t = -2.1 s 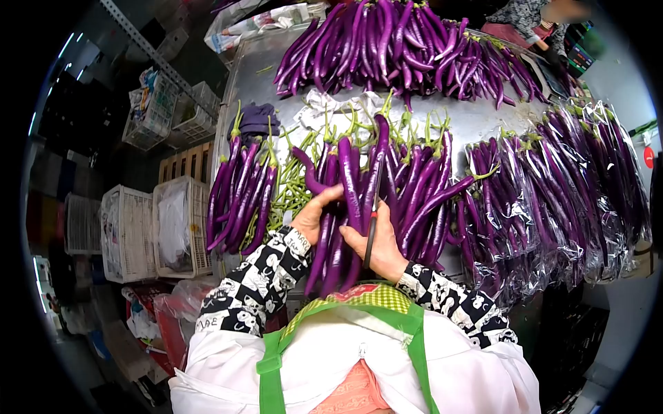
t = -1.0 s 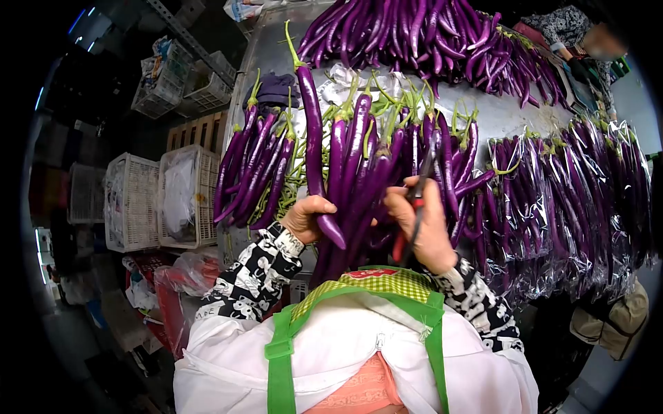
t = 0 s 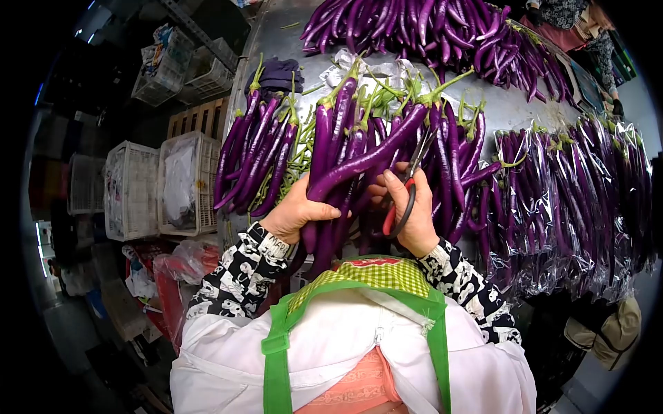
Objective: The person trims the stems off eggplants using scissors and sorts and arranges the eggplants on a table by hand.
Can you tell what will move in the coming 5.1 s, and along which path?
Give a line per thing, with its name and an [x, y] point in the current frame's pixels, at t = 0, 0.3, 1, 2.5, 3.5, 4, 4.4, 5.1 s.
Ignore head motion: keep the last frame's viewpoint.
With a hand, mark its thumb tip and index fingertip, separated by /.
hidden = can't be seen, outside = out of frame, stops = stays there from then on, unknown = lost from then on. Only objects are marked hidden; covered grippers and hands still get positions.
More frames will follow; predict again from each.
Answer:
red and black scissors: [408, 184] [419, 189] [408, 189] [369, 192] [380, 210] [392, 163] [395, 160] [390, 158]
bunch of purple eggplants: [337, 176] [302, 175] [282, 180] [280, 193] [292, 189] [296, 200] [298, 197] [300, 188]
left hand: [343, 214]/[347, 172] [293, 211]/[317, 174] [270, 235]/[286, 194] [251, 253]/[276, 206] [265, 245]/[288, 202] [264, 250]/[290, 209] [267, 251]/[292, 208] [272, 246]/[296, 207]
right hand: [391, 172]/[393, 167] [398, 184]/[402, 172] [389, 199]/[399, 173] [361, 205]/[373, 195] [363, 218]/[371, 204] [383, 171]/[379, 173] [383, 168]/[388, 168] [378, 162]/[387, 174]

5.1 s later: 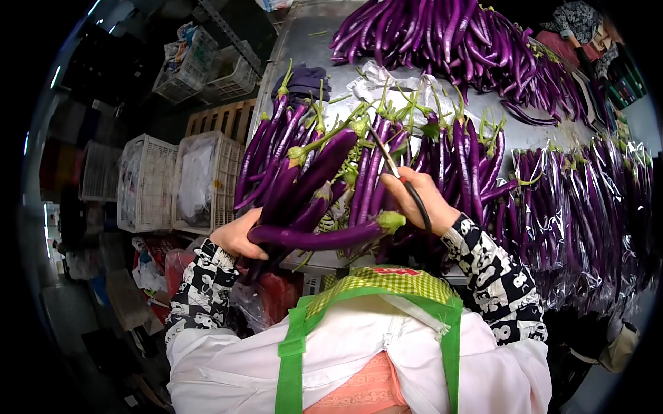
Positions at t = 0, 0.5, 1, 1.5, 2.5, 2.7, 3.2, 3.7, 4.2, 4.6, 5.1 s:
red and black scissors: [397, 174] [406, 192] [381, 183] [419, 186] [475, 170] stops
bunch of purple eggplants: [297, 202] [291, 182] [300, 176] [290, 174] [350, 142] [359, 156] [375, 176] [384, 180] [373, 178] [372, 160] [393, 133]
left hand: [263, 260]/[293, 220] [281, 223]/[282, 167] [290, 215]/[285, 162] [285, 210]/[279, 158] [351, 162]/[356, 135] [348, 161]/[362, 144] [380, 131]/[389, 137] [379, 169]/[381, 158] [359, 149]/[366, 151] [369, 162]/[368, 146] [397, 161]/[380, 122]
right hand: [382, 179]/[393, 191] [388, 203]/[410, 162] [365, 192]/[373, 195] [400, 197]/[413, 183] [349, 153]/[345, 142] [364, 160]/[359, 148] [394, 139]/[378, 144] [391, 151]/[383, 157] [379, 179]/[374, 170] [379, 154]/[373, 154] [375, 175]/[393, 121]

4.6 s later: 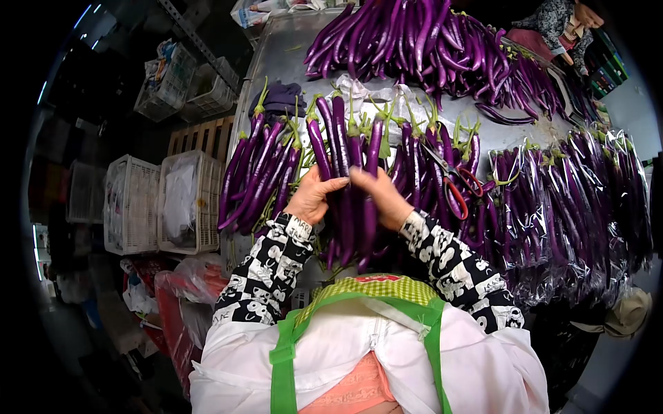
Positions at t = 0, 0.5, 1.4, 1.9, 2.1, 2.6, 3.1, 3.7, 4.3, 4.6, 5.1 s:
red and black scissors: [451, 177] [451, 177] [451, 177] [451, 177] [451, 177] [444, 174] [444, 168] [463, 202] [390, 230] [362, 227] [340, 227]
bunch of purple eggplants: [347, 176] [364, 153] [493, 21] hidden hidden hidden hidden hidden hidden hidden hidden
small bunch of purple eggplants: [351, 197] [351, 197] [351, 197] [351, 197] [351, 197] [356, 180] [343, 192] [343, 194] [267, 206] [254, 216] [263, 231]
left hand: [345, 178]/[343, 162] [365, 183]/[351, 142] [360, 202]/[351, 189] [363, 203]/[337, 176] [361, 218]/[334, 186] [371, 204]/[342, 170] [348, 202]/[323, 184] [354, 203]/[337, 180] [273, 239]/[271, 203] [255, 245]/[248, 211] [256, 263]/[249, 231]
right hand: [353, 171]/[348, 170] [347, 196]/[365, 138] [487, 6]/[497, 10] [464, 155]/[476, 121] [440, 219]/[458, 181] [439, 197]/[457, 177] [452, 189]/[460, 170] [442, 218]/[450, 191] [384, 238]/[374, 231] [353, 238]/[347, 235] [331, 239]/[331, 232]

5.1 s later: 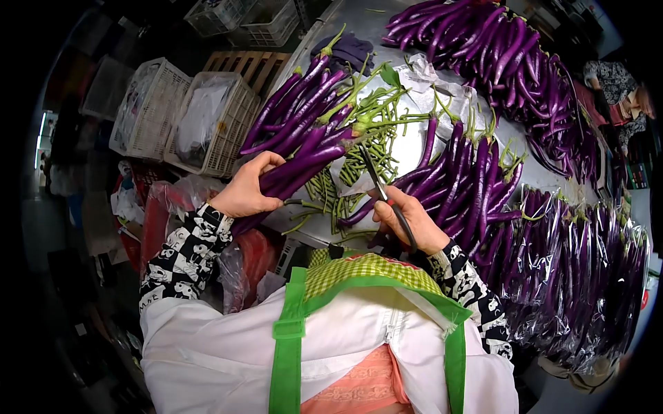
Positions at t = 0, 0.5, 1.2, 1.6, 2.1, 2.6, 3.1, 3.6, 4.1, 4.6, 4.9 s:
red and black scissors: [382, 195] [402, 194] [397, 199] [386, 192] [389, 184] [390, 186] [379, 181] [377, 142] [391, 139] [405, 136] [405, 136]
small bunch of purple eggplants: [293, 171] [303, 177] [291, 178] [302, 182] [297, 188] [295, 189] [302, 185] [313, 119] [413, 106] [541, 56] hidden
left hand: [281, 201]/[285, 165] [279, 205]/[285, 171] [274, 212]/[269, 181] [280, 218]/[277, 187] [269, 221]/[269, 190] [266, 217]/[268, 186] [273, 215]/[277, 181] [320, 134]/[330, 105] [417, 85]/[424, 86] [454, 94]/[446, 88] [414, 179]/[407, 165]
right hand: [375, 203]/[371, 197] [383, 206]/[376, 208] [377, 208]/[383, 194] [369, 194]/[378, 196] [373, 191]/[383, 189] [378, 195]/[394, 198] [365, 185]/[377, 189] [364, 152]/[389, 123] [429, 103]/[406, 108] [521, 71]/[530, 67] [568, 58]/[566, 66]

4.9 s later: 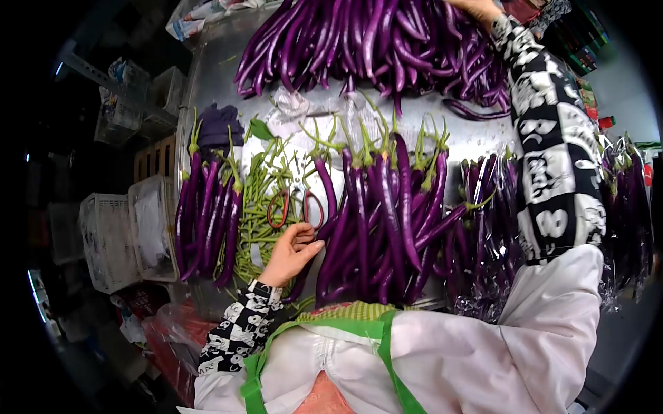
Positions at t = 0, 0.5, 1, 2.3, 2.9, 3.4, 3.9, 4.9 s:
bunch of long purple eggplants: [350, 233] [350, 233] [346, 243] [312, 239] [305, 235] [303, 242] [306, 235] [310, 242]
curved purple eggplant: hidden hidden hidden [278, 250] [271, 248] [250, 261] [272, 246] [267, 258]
left hand: [320, 243]/[312, 226] [347, 255]/[334, 242] [336, 258]/[331, 247] [293, 243]/[307, 240] [276, 249]/[289, 225] [248, 253]/[290, 230] [284, 242]/[284, 226] [262, 246]/[278, 246]
right hand: outside [380, 259]/[424, 195] [388, 263]/[399, 241] [325, 262]/[337, 241] [294, 260]/[304, 246] [302, 253]/[295, 244] [284, 267]/[294, 244] [287, 272]/[284, 258]

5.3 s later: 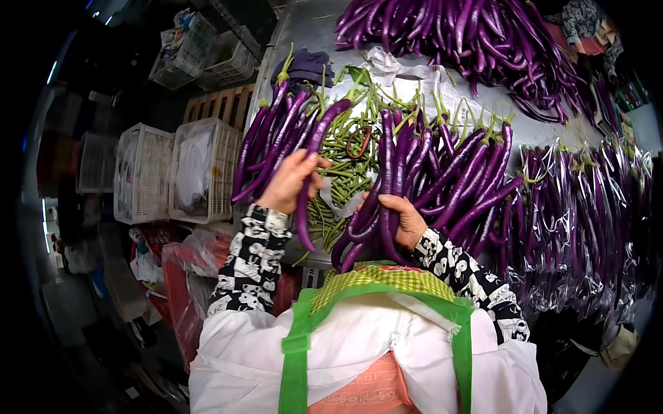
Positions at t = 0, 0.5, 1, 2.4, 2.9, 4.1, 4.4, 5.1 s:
red and black scissors: [362, 137] [362, 137] [362, 137] [375, 186] [385, 200] [377, 210] [391, 215] [402, 211]
bunch of long purple eggplants: [388, 186] [386, 181] [310, 162] [284, 200] [286, 206] [293, 201] stops
left hand: [316, 155]/[322, 162] [366, 187]/[351, 165] [327, 182]/[325, 164] [280, 232]/[298, 202] [284, 243]/[295, 207] [285, 249]/[292, 209] [283, 248]/[289, 202] [279, 241]/[285, 202]
right hand: [382, 197]/[365, 194] [364, 203]/[361, 191] [325, 221]/[330, 189] [360, 195]/[368, 166] [372, 211]/[375, 178] [363, 229]/[374, 194] [379, 225]/[391, 214] [389, 228]/[401, 218]

